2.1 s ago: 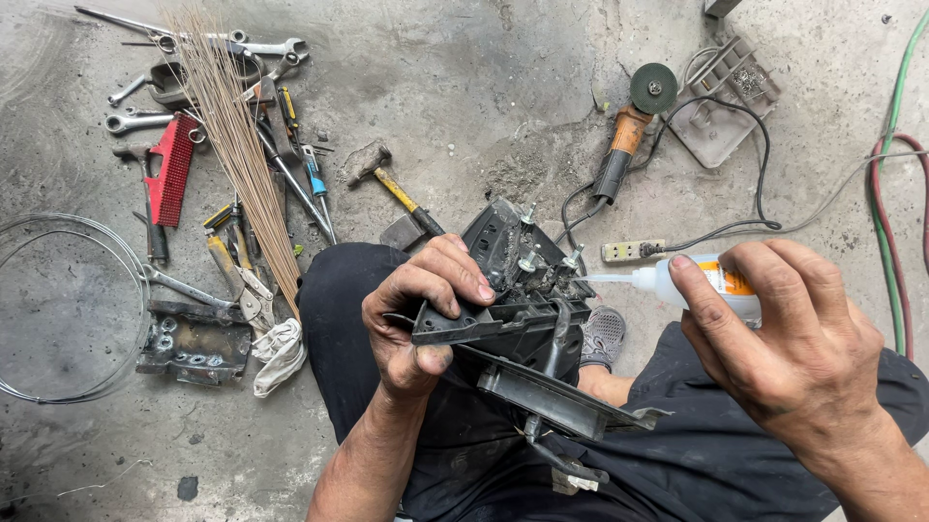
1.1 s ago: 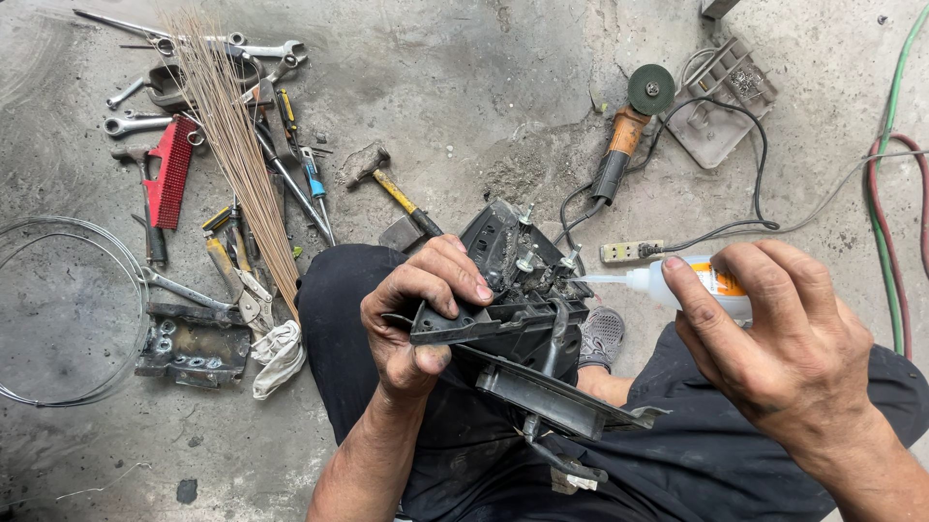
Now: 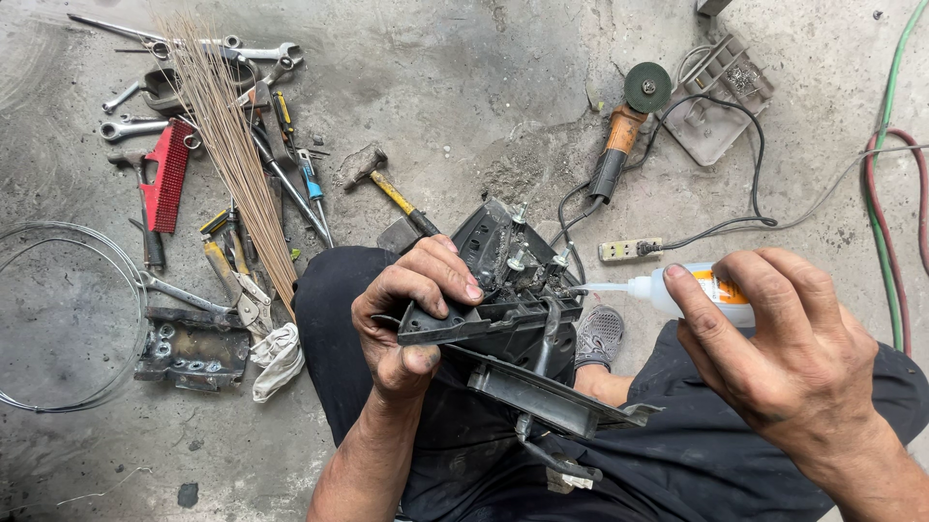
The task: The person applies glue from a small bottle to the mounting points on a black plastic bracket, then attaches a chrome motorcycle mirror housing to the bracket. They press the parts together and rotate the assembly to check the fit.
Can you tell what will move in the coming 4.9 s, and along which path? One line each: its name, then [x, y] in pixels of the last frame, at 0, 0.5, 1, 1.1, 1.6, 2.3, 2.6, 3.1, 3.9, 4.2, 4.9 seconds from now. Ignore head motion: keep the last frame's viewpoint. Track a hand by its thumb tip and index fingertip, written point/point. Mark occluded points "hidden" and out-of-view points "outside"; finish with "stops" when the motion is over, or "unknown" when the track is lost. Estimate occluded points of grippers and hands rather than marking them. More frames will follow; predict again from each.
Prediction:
small white glue bottle: [691, 290] [696, 286] [697, 285] [698, 287] [703, 292] [705, 287] [703, 287] [695, 286] [700, 288] [689, 279] [567, 233]
side mirror housing with black bracket: [505, 332] [507, 332] [509, 332] [509, 333] [510, 333] [511, 332] [512, 332] [510, 331] [512, 330] [512, 332] [472, 298]
left hand: [427, 368]/[440, 314] [429, 369]/[442, 315] [429, 366]/[441, 316] [431, 367]/[442, 314] [428, 369]/[442, 315] [430, 369]/[443, 314] [428, 371]/[442, 315] [429, 370]/[442, 314] [430, 365]/[441, 311] [431, 353]/[438, 313] [348, 330]/[356, 315]
right hand: [687, 322]/[672, 272] [690, 315]/[676, 266] [692, 316]/[678, 263] [693, 317]/[678, 265] [695, 327]/[681, 271] [698, 315]/[682, 265] [695, 313]/[680, 265] [690, 307]/[673, 262] [692, 315]/[677, 268] [678, 297]/[680, 254] [555, 235]/[567, 218]

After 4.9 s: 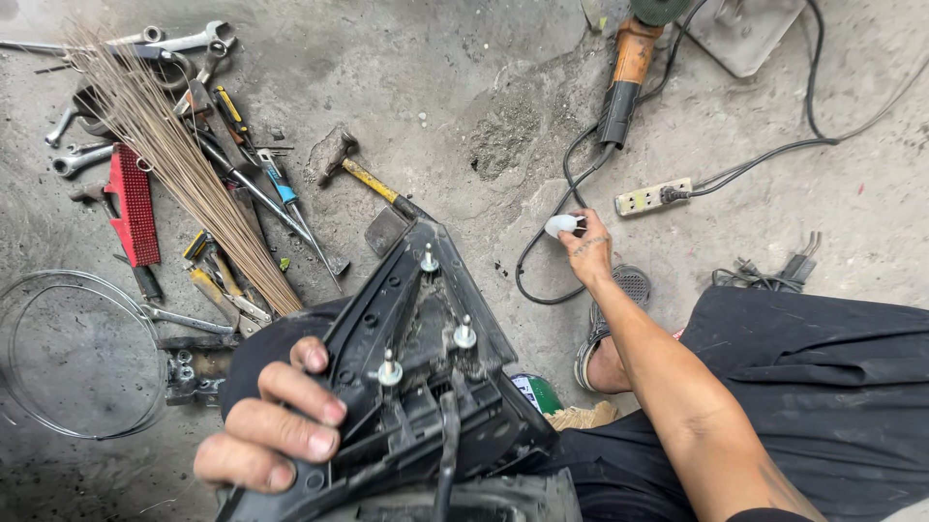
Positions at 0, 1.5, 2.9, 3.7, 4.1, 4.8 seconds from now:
small white glue bottle: [562, 225] hidden hidden [488, 234] stops
side mirror housing with black bracket: [421, 399] [429, 446] [512, 464] [527, 433] [541, 445] [570, 450]
left hand: [263, 496]/[277, 463] outside/[260, 494] outside/[387, 514] [352, 361]/[403, 340] [374, 356]/[429, 333] [388, 361]/[441, 345]
right hand: [552, 221]/[564, 199] [486, 372]/[453, 353] [567, 392]/[525, 355] [672, 389]/[657, 386] [669, 408]/[681, 369] [693, 397]/[708, 368]

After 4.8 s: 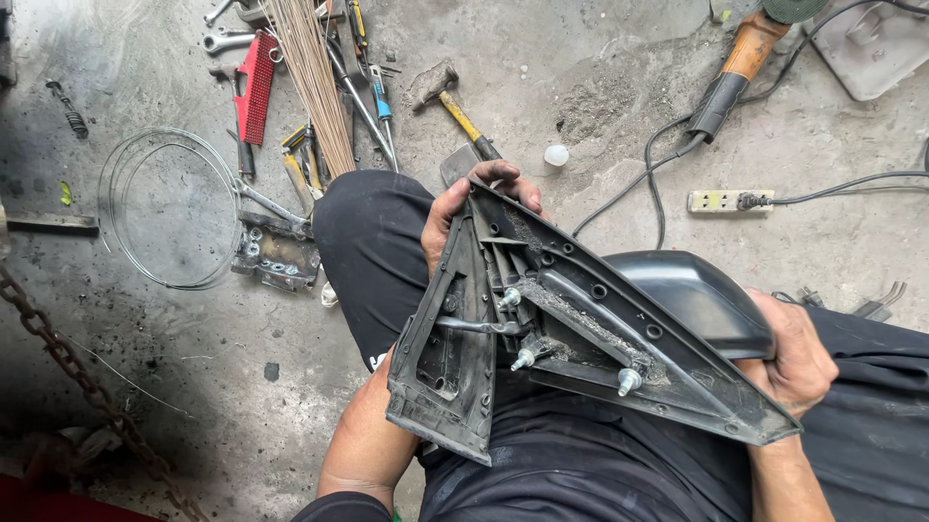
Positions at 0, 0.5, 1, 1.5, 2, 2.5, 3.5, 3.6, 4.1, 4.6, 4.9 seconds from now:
side mirror housing with black bracket: [595, 322] [604, 325] [629, 347] [675, 287] [728, 231] [594, 114] outside outside outside [74, 40] [297, 101]
left hand: [459, 181]/[512, 171] [472, 178]/[529, 174] [459, 214]/[487, 223] [512, 158]/[526, 169] [417, 203]/[455, 147] [541, 246]/[554, 131] outside outside [310, 109]/outside [295, 185]/[346, 118] [396, 218]/[429, 186]
right hand: [726, 318]/[748, 296] [764, 316]/[782, 297] [829, 306]/[891, 283] [879, 244]/[928, 198] [877, 159]/[921, 124] [613, 144]/[576, 82] outside outside/[788, 10] unknown

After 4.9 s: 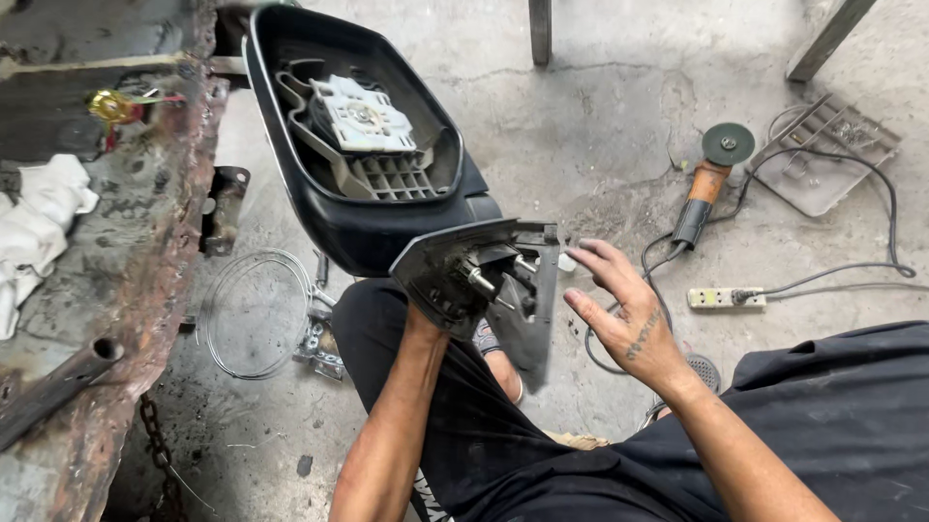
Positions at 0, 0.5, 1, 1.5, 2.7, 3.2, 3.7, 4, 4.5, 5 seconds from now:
side mirror housing with black bracket: [399, 188] [436, 232] [438, 236] [439, 243] [416, 267] [397, 290] [414, 290] [440, 263] [457, 232] [467, 221]
left hand: [443, 253]/[464, 238] [468, 290]/[480, 261] [453, 284]/[471, 250] [473, 282]/[483, 270] [449, 320]/[462, 321] [453, 354]/[466, 354] [465, 347]/[477, 343] [469, 304]/[480, 299] [488, 250]/[499, 253] [495, 231]/[502, 227]
right hand: [570, 296]/[573, 247] [555, 295]/[553, 264] [570, 291]/[561, 283] [591, 306]/[574, 291] [587, 214]/[586, 200] [580, 203]/[569, 189] [574, 203]/[566, 200] [577, 198]/[574, 210] [558, 185]/[559, 179] [508, 204]/[502, 190]

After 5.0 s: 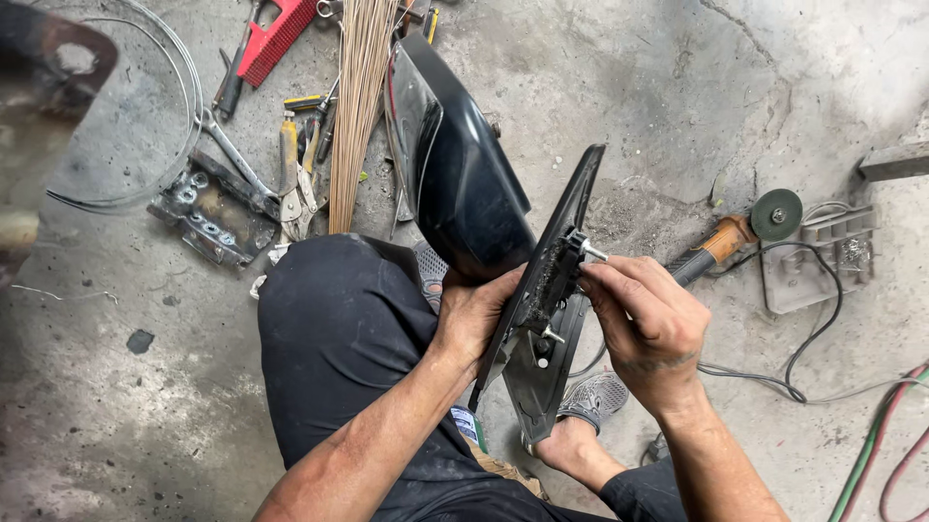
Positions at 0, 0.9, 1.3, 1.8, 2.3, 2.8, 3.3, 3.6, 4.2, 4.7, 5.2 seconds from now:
side mirror housing with black bracket: [493, 225] [489, 221] [491, 221] [495, 223] [466, 213] [461, 209] [483, 210] [479, 209] [481, 214] [476, 216] [474, 213]
left hand: [528, 271]/[536, 263] [529, 267]/[524, 260] [528, 269]/[528, 264] [533, 271]/[540, 266] [490, 280]/[503, 300] [490, 289]/[504, 283] [509, 288]/[532, 278] [505, 294]/[527, 276] [504, 293]/[532, 280] [518, 284]/[536, 277] [518, 275]/[529, 273]
right hand: [585, 281]/[593, 263] [586, 288]/[583, 269] [583, 291]/[583, 270] [595, 290]/[591, 266] [637, 224]/[645, 211] [644, 315]/[631, 280] [591, 343]/[589, 295] [583, 349]/[581, 300] [631, 347]/[616, 305] [596, 337]/[587, 293] [625, 339]/[608, 294]

